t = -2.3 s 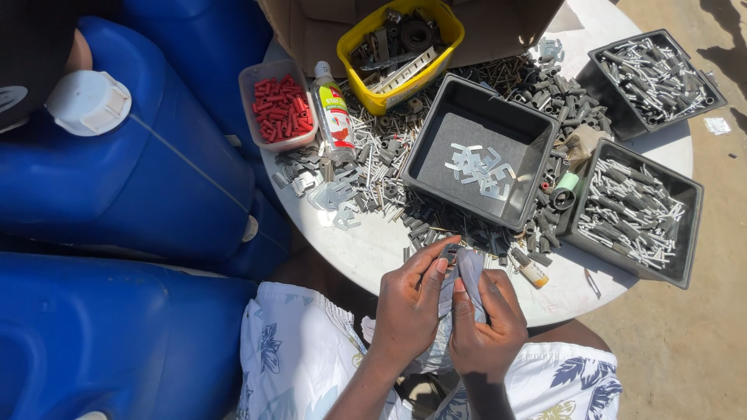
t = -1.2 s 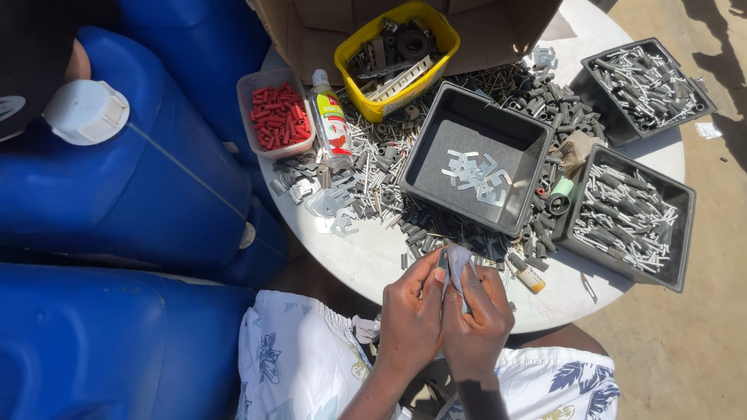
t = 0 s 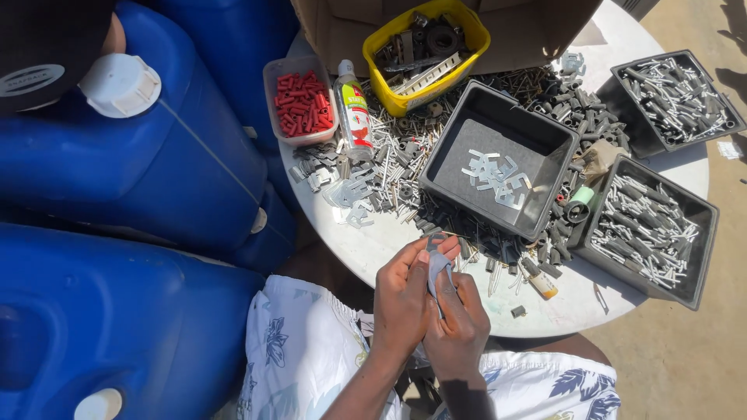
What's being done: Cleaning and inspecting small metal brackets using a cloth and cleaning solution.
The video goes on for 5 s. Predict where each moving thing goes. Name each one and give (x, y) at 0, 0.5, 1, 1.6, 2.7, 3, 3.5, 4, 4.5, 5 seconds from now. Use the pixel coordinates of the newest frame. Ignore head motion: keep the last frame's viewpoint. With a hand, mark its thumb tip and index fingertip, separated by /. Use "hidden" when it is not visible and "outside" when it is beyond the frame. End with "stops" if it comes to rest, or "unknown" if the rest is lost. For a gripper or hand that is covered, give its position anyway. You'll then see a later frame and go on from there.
grey-blue patterned cloth: (439, 272) (440, 266) (439, 280) (444, 274) (434, 288) (432, 270) (435, 271) (455, 281) (453, 304) (445, 319)
small flat metal bracket: (434, 243) (432, 247) (431, 253) hidden (425, 249) (418, 247) (422, 250) (433, 259) (482, 158) (498, 207)
left hand: (426, 254)/(449, 239) (431, 257)/(451, 240) (416, 248)/(430, 240) (430, 251)/(450, 246) (414, 244)/(435, 239) (415, 250)/(443, 244) (421, 253)/(446, 246) (421, 251)/(446, 251) (477, 167)/(472, 164) (356, 219)/(340, 214)
right hand: (439, 290)/(435, 272) (442, 284)/(436, 265) (442, 293)/(438, 277) (438, 286)/(443, 275) (433, 304)/(433, 288) (438, 285)/(433, 270) (438, 287)/(435, 270) (464, 282)/(463, 264) (466, 292)/(470, 272) (471, 287)/(473, 272)

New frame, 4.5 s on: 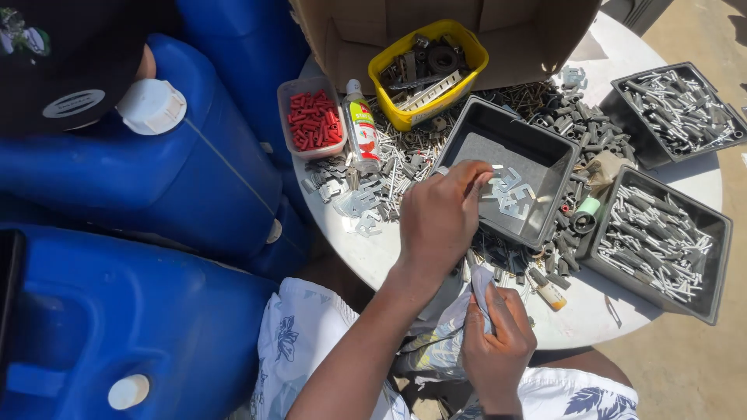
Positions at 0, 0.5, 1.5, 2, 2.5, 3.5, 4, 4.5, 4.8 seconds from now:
grey-blue patterned cloth: (465, 313) (456, 328) (462, 305) (476, 283) (475, 279) (470, 279) (466, 291) (475, 285) (479, 281)
small flat metal bracket: (495, 170) (511, 218) stops
small flat metal bracket: hidden (363, 208) (447, 246) (464, 269) hidden hidden (468, 259) (467, 262) (466, 265)
left hand: (489, 179)/(485, 176) (374, 226)/(358, 221) (436, 247)/(457, 240) (464, 275)/(479, 257) (463, 270)/(486, 255) (458, 275)/(471, 256) (455, 268)/(476, 254) (457, 280)/(475, 264) (460, 279)/(477, 261)
right hand: (478, 302)/(482, 282) (483, 297)/(486, 283) (466, 304)/(474, 289) (480, 295)/(479, 280) (476, 294)/(471, 277) (475, 298)/(470, 282) (470, 307)/(467, 289) (476, 296)/(477, 280) (478, 297)/(480, 279)

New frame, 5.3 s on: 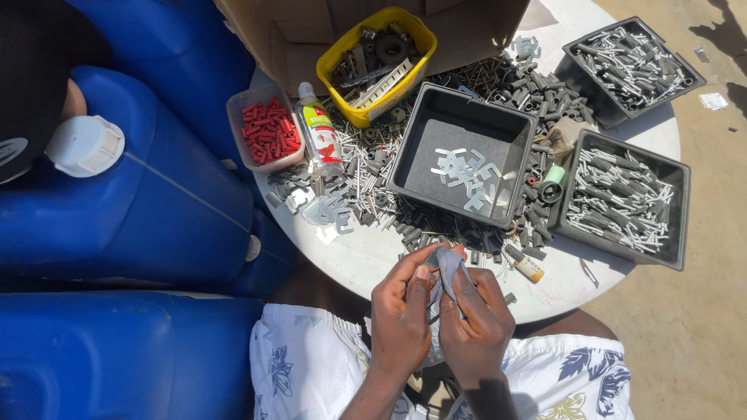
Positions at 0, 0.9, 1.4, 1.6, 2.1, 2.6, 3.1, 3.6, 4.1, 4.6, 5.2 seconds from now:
grey-blue patterned cloth: (448, 278) (434, 268) (443, 278) (427, 269) (442, 264) (450, 311) (446, 319) (434, 284) (425, 284) (425, 300) (430, 280)
small flat metal bracket: (433, 258) (426, 254) (421, 252) (429, 246) (429, 254) (429, 261) (417, 253) (417, 252) (410, 250) (412, 262) (410, 259)
left hand: (426, 269)/(447, 244) (418, 266)/(441, 245) (413, 262)/(430, 238) (414, 264)/(432, 240) (422, 271)/(436, 243) (421, 271)/(438, 259) (411, 254)/(413, 253) (413, 259)/(432, 253) (405, 256)/(425, 254) (397, 253)/(418, 253) (398, 255)/(422, 250)
right hand: (451, 283)/(450, 271) (433, 282)/(432, 266) (449, 284)/(450, 264) (431, 285)/(426, 269) (451, 280)/(445, 263) (466, 281)/(449, 255) (469, 283)/(460, 263) (438, 296)/(433, 287) (431, 301)/(425, 286) (429, 307)/(421, 284) (439, 286)/(430, 269)

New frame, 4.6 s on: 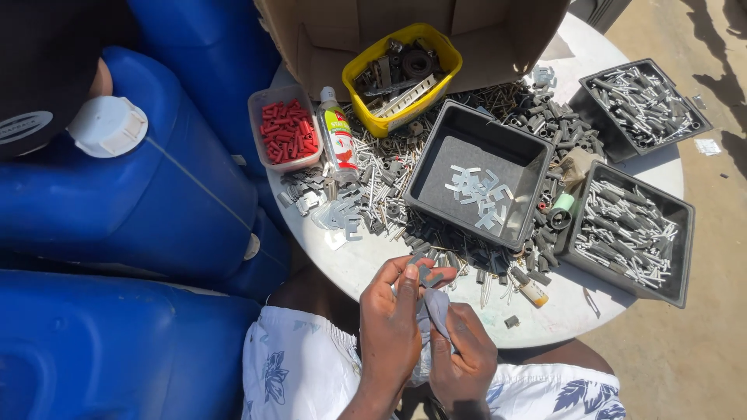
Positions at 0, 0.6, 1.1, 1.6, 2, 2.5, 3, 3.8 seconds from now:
grey-blue patterned cloth: (434, 315) (440, 296) (430, 298) (447, 296) (466, 312) (460, 311) (457, 294) (451, 290)
small flat metal bracket: (427, 275) (425, 272) (420, 266) (427, 277) (445, 278) (435, 270) (438, 271) (442, 274)
left hand: (413, 265)/(433, 267) (414, 268)/(437, 264) (412, 265)/(431, 265) (414, 269)/(436, 263) (448, 282)/(451, 255) (430, 269)/(447, 272) (448, 284)/(469, 270) (438, 286)/(458, 261)
right hand: (438, 322)/(432, 299) (448, 302)/(441, 284) (434, 313)/(430, 299) (459, 296)/(454, 284) (476, 299)/(480, 279) (468, 309)/(462, 293) (459, 310)/(460, 293) (459, 303)/(456, 281)

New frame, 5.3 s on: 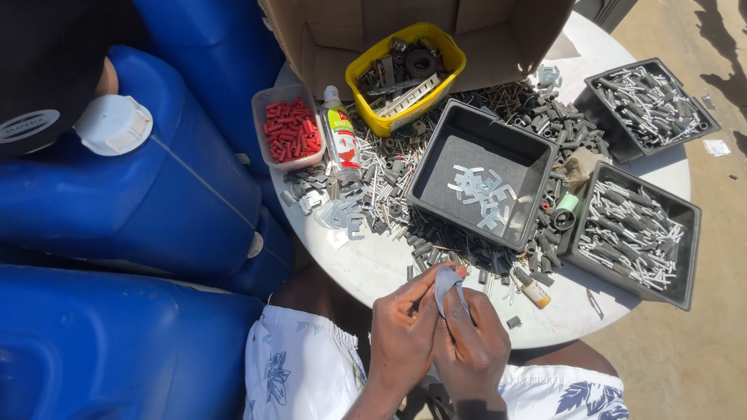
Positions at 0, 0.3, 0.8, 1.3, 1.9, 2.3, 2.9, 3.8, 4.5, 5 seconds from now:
grey-blue patterned cloth: (449, 289) (456, 286) (455, 295) (457, 289) (460, 305) (437, 296) (429, 302) (442, 302) (472, 329) (480, 331)
small flat metal bracket: hidden (438, 273) (441, 270) (442, 275) (436, 270) (430, 264) (420, 265) (421, 264) (422, 263) (475, 178)
left hand: (442, 281)/(460, 266) (440, 284)/(445, 261) (438, 283)/(453, 262) (444, 286)/(458, 266) (433, 282)/(449, 263) (424, 277)/(445, 263) (412, 272)/(435, 264) (419, 274)/(439, 261) (426, 269)/(440, 260) (477, 184)/(481, 166)
right hand: (454, 305)/(446, 291) (458, 297)/(455, 283) (461, 306)/(461, 287) (461, 303)/(459, 284) (468, 312)/(472, 297) (437, 314)/(437, 296) (428, 314)/(427, 301) (441, 308)/(443, 295) (500, 311)/(508, 292) (498, 314)/(504, 291)

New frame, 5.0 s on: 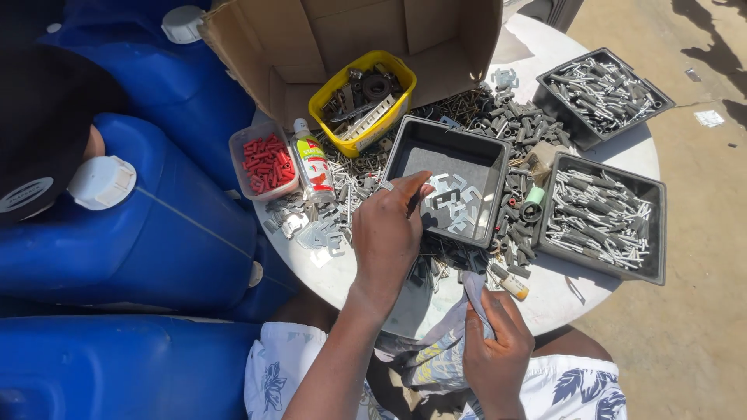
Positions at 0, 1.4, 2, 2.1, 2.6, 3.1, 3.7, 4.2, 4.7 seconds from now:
grey-blue patterned cloth: (455, 329) (368, 334) (374, 319) (382, 315) (412, 314) (406, 324) (410, 324) stops
small flat metal bracket: (438, 184) hidden hidden hidden (426, 197) stops
clear bottle of cleaning solution with white cap: (313, 163) (305, 161) (394, 214) (444, 249) (514, 308) (492, 306) (505, 314) (486, 314) (485, 319)
left hand: (426, 190)/(428, 174) (355, 286)/(356, 295) (360, 280)/(364, 278) (374, 285)/(379, 281) (402, 297)/(406, 269) (393, 293)/(404, 279) (392, 292)/(406, 287) stops
right hand: (471, 310)/(474, 287) (299, 192)/(320, 169) (410, 248)/(416, 219) (467, 283)/(472, 266) (534, 321)/(543, 299) (511, 319)/(525, 297) (518, 324)/(541, 304) (490, 323)/(518, 301) (489, 326)/(514, 304)

